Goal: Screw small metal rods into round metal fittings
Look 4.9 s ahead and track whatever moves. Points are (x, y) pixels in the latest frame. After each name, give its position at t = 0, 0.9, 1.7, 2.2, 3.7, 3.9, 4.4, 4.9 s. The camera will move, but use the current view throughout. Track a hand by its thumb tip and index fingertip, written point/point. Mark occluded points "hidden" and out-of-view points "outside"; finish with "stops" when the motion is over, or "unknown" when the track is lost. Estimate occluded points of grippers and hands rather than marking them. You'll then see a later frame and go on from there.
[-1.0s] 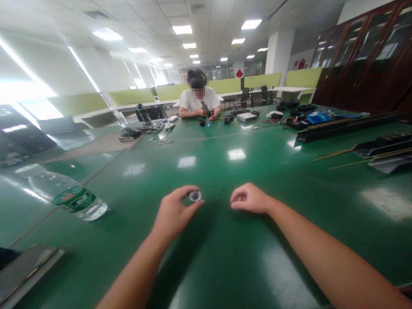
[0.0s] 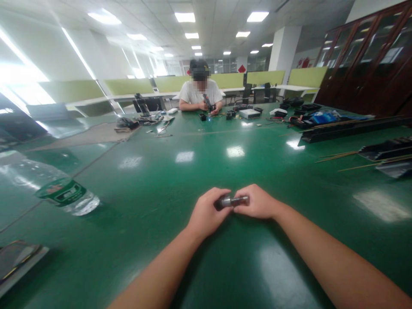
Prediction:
round metal fitting with rod: (227, 202) (226, 200) (226, 201) (226, 200) (223, 199) stops
left hand: (229, 206)/(232, 196) (228, 204)/(227, 198) (228, 204)/(227, 198) (228, 204)/(226, 197) (225, 202)/(224, 195) stops
right hand: (235, 209)/(237, 209) (235, 204)/(232, 200) (234, 204)/(232, 201) (235, 204)/(233, 201) (236, 201)/(236, 199) (236, 201)/(236, 199) stops

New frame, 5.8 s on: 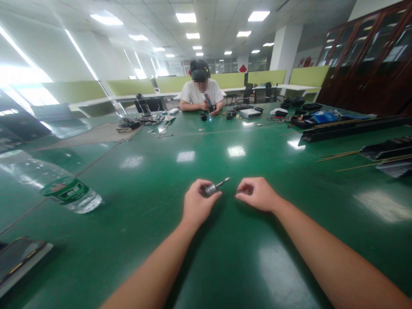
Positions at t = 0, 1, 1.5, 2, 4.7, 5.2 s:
round metal fitting with rod: (211, 190) (133, 220) (68, 281) (68, 281) (68, 281) (100, 243)
left hand: (219, 193)/(212, 186) (141, 223)/(138, 216) unknown

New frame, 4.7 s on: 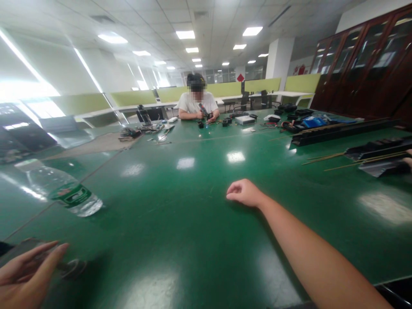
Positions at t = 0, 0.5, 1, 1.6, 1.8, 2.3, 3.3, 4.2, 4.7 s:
round metal fitting with rod: (73, 269) (101, 239) (121, 219) (210, 199) (212, 200) (210, 193) (212, 198) (212, 201) (213, 201)
right hand: (227, 198)/(228, 196) (228, 198)/(228, 196) (228, 198)/(228, 197) (227, 199)/(228, 198) (228, 200)/(228, 198) (228, 201)/(228, 198) (224, 205)/(218, 194) (223, 204)/(217, 201) (223, 204)/(217, 202)

